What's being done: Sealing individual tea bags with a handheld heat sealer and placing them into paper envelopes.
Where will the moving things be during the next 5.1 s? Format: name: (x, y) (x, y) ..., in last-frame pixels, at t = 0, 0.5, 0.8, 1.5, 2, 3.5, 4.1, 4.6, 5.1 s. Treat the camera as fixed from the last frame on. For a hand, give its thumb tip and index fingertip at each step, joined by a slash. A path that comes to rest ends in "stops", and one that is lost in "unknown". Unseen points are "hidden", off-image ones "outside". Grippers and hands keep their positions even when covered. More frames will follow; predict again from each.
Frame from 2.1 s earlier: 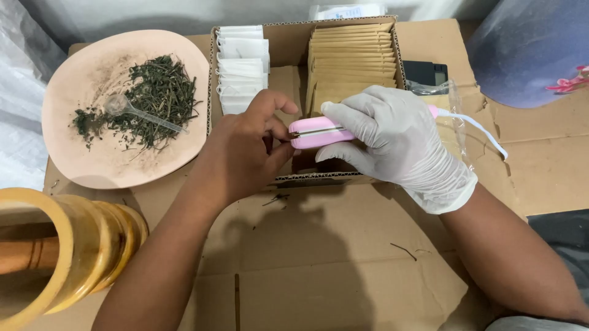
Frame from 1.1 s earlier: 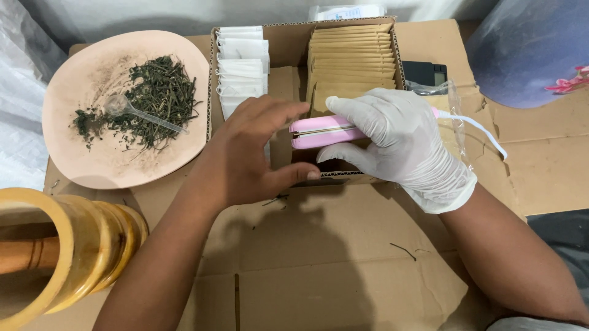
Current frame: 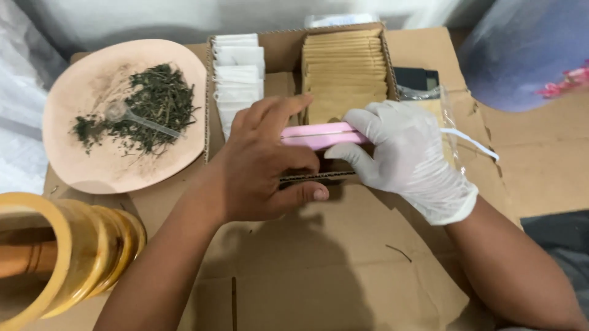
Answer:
left hand: (324, 195)/(311, 176) (321, 173)/(299, 172) (318, 177)/(295, 164) (320, 180)/(302, 183) (321, 166)/(304, 168) (319, 151)/(285, 146) (316, 151)/(283, 148) (317, 149)/(284, 148) (315, 146)/(284, 146)
right hand: (324, 145)/(362, 139) (331, 142)/(355, 138) (329, 145)/(356, 133) (328, 145)/(357, 137) (327, 147)/(360, 138) (326, 150)/(352, 132) (324, 149)/(353, 134) (324, 148)/(354, 133) (326, 147)/(349, 128)

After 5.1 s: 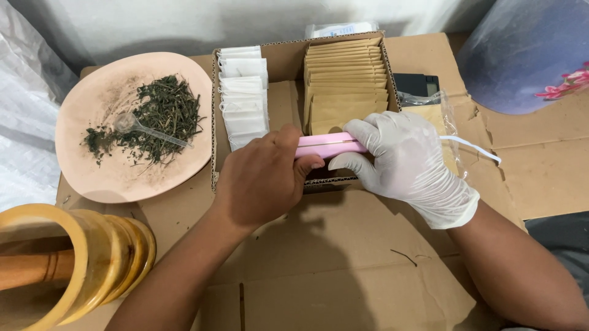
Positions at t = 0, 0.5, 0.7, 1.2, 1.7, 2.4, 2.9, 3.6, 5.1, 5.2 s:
left hand: (320, 153)/(289, 153) (318, 156)/(288, 149) (316, 154)/(288, 148) (312, 158)/(293, 146) (315, 158)/(291, 138) (313, 162)/(291, 139) (315, 162)/(289, 137) (320, 162)/(291, 146) (297, 160)/(294, 117) (295, 157)/(294, 117)
right hand: (330, 154)/(352, 135) (329, 157)/(355, 141) (328, 156)/(356, 142) (330, 152)/(366, 148) (328, 155)/(365, 145) (329, 157)/(360, 144) (331, 160)/(351, 136) (330, 159)/(359, 144) (328, 157)/(356, 141) (329, 158)/(352, 138)

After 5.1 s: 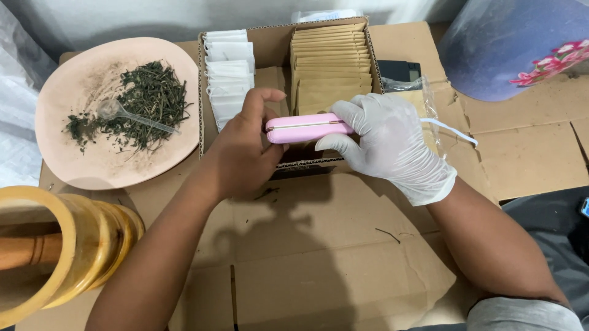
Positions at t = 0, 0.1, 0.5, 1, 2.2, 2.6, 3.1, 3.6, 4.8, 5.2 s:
brown paper envelope: (300, 145) (300, 145) (295, 119) (296, 138) (309, 143) stops
left hand: (284, 142)/(280, 100) (282, 140)/(280, 100) (264, 133)/(274, 99) (268, 132)/(279, 109) (299, 147)/(303, 150) stops
right hand: (314, 139)/(341, 123) (314, 139)/(337, 120) (320, 133)/(329, 91) (322, 128)/(336, 110) (321, 133)/(342, 118) (321, 132)/(338, 115) stops

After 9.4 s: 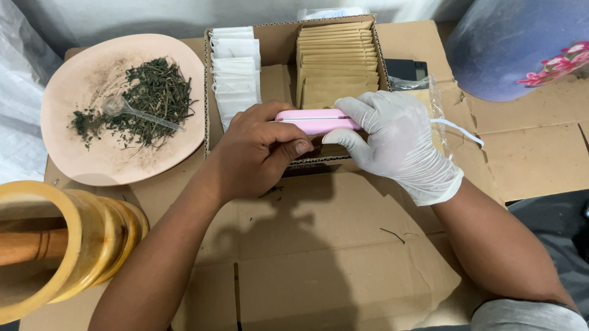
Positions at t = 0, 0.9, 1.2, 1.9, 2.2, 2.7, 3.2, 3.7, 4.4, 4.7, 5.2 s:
brown paper envelope: (316, 142) (300, 141) (302, 118) (304, 121) (303, 121) (305, 120) (304, 120) (304, 141) (309, 141) stops
left hand: (306, 144)/(310, 148) (281, 131)/(275, 101) (281, 131)/(272, 96) (279, 142)/(274, 90) (284, 140)/(274, 94) (279, 138)/(272, 98) (278, 137)/(272, 94) (287, 140)/(284, 110) (300, 137)/(291, 126) (306, 159)/(310, 165) (309, 154)/(308, 159)
right hand: (324, 135)/(342, 110) (325, 132)/(341, 109) (331, 126)/(349, 73) (327, 131)/(329, 86) (327, 131)/(330, 88) (325, 130)/(331, 91) (324, 132)/(330, 87) (322, 134)/(334, 101) (322, 135)/(338, 108) stops

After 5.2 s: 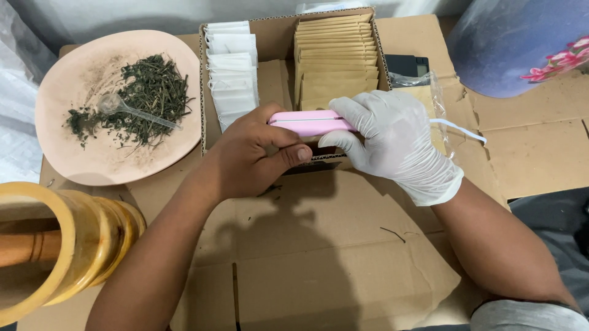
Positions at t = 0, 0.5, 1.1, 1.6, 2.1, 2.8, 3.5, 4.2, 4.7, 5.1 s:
left hand: (308, 153)/(307, 158) (306, 157)/(303, 163) (310, 163)/(313, 158) (311, 167)/(318, 151) (310, 163)/(315, 150) (310, 165)/(311, 158) (299, 142)/(297, 117) (296, 144)/(297, 127) (296, 144)/(296, 126) (287, 144)/(291, 100)

